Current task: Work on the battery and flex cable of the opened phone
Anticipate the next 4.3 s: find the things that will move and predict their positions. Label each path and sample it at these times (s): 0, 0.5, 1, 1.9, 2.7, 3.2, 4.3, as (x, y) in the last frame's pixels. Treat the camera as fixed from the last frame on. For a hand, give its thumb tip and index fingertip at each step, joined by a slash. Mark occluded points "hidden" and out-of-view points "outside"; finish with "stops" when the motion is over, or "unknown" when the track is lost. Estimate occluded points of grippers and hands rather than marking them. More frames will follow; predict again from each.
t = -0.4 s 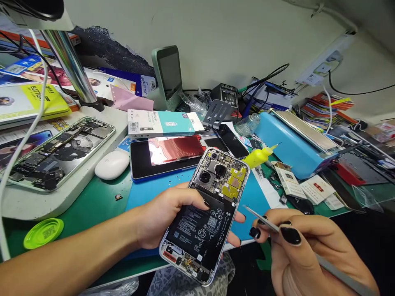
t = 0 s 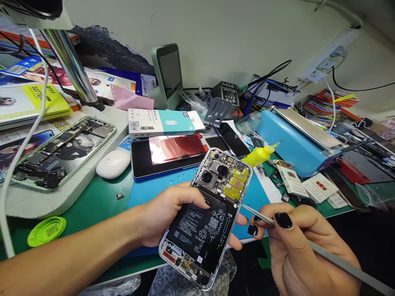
opened Huawei phone with black battery: (206, 217) (206, 214) (207, 219) (207, 224) (204, 228) stops
metal tweezers: (305, 242) (298, 247) (309, 242) (277, 229) (298, 242) (298, 235) (283, 259)
left hand: (207, 202)/(246, 219) (210, 204)/(243, 217) (206, 203)/(247, 223) (220, 209)/(219, 214) (221, 212)/(224, 226) (223, 210)/(220, 224) (222, 204)/(222, 222)
right hand: (273, 210)/(281, 232) (263, 216)/(276, 233) (274, 210)/(283, 227) (263, 223)/(283, 221) (264, 227)/(275, 234) (265, 225)/(278, 230) (258, 245)/(271, 248)

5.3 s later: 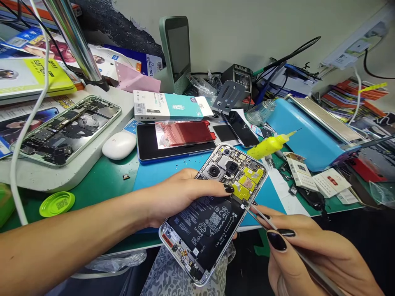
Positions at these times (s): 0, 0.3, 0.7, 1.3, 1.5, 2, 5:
metal tweezers: (295, 248) (292, 246) (289, 246) (283, 245) (286, 245) (279, 248) (255, 242)
left hand: (232, 189)/(228, 206) (233, 189)/(230, 207) (234, 194)/(228, 208) (234, 192)/(226, 204) (233, 193)/(226, 203) (232, 191)/(228, 203) (236, 197)/(233, 205)
right hand: (264, 227)/(282, 230) (264, 229)/(284, 234) (261, 228)/(280, 233) (260, 234)/(284, 238) (263, 235)/(283, 237) (253, 238)/(279, 242) (250, 244)/(242, 249)

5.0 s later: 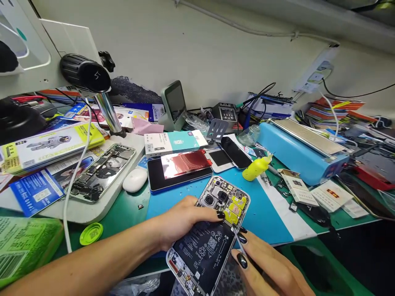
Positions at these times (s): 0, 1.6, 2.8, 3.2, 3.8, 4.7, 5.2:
metal tweezers: (246, 257) (276, 293) hidden hidden hidden hidden hidden
right hand: (243, 259)/(234, 262) (244, 255)/(228, 238) unknown

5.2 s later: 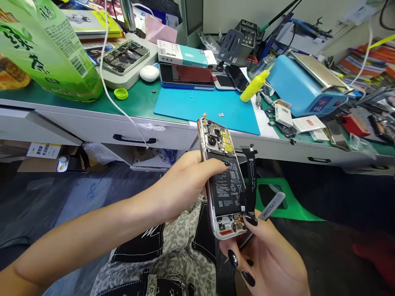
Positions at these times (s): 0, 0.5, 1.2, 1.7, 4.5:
opened Huawei phone with black battery: (223, 178) (226, 178) (222, 182) (220, 184) (184, 258)
metal tweezers: (262, 217) (265, 214) (261, 225) (255, 231) hidden
left hand: (232, 169)/(234, 180) (232, 170)/(224, 183) (227, 173)/(226, 184) (227, 175)/(223, 189) (178, 266)/(186, 254)
right hand: (243, 212)/(235, 228) (246, 213)/(237, 225) (234, 224)/(226, 233) (229, 231)/(220, 235) (188, 267)/(182, 252)

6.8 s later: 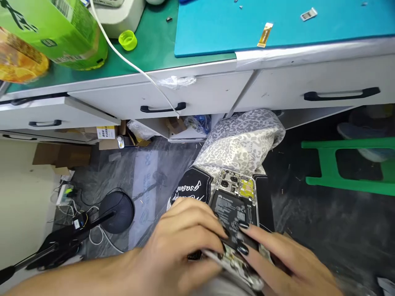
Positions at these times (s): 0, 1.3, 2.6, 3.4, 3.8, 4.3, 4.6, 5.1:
opened Huawei phone with black battery: (233, 224) (228, 219) (231, 218) (230, 220) (253, 217) (284, 219) (302, 212) (309, 213)
metal tweezers: hidden (266, 258) (258, 250) (256, 248) (280, 274) (299, 292) (297, 281) (295, 263)
left hand: (226, 263)/(227, 258) (221, 258)/(221, 251) (228, 262)/(228, 253) (223, 262)/(228, 258) (229, 275)/(234, 242) (232, 270)/(249, 264) (233, 263)/(240, 269) (236, 258)/(254, 265)
right hand: (254, 256)/(234, 249) (244, 262)/(241, 276) (236, 260)/(240, 265) (235, 263)/(242, 267) (240, 267)/(234, 248) (242, 275)/(239, 246) unknown

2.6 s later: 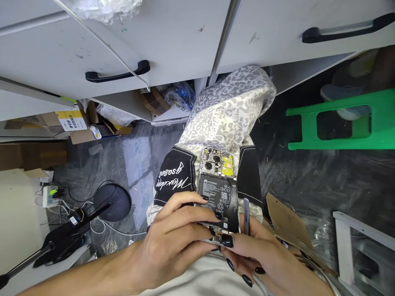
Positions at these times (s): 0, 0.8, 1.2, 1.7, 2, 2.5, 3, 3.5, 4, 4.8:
opened Huawei phone with black battery: (217, 196) (217, 197) (241, 191) (276, 189) (299, 180) (309, 181) (326, 198) outside outside outside
metal tweezers: (247, 224) (245, 221) (270, 246) (289, 260) (289, 252) (289, 238) (356, 214) hidden hidden hidden
left hand: (214, 244)/(214, 235) (210, 242)/(215, 239) (215, 262)/(220, 224) (219, 253)/(236, 247) (219, 246)/(227, 254) (222, 243)/(242, 251) (227, 242)/(273, 246) (250, 240)/(302, 238) (246, 231)/(293, 229) (233, 215)/(279, 224)
right hand: (224, 239)/(229, 241) (223, 240)/(231, 242) (228, 246)/(222, 225) (231, 251)/(227, 222) unknown

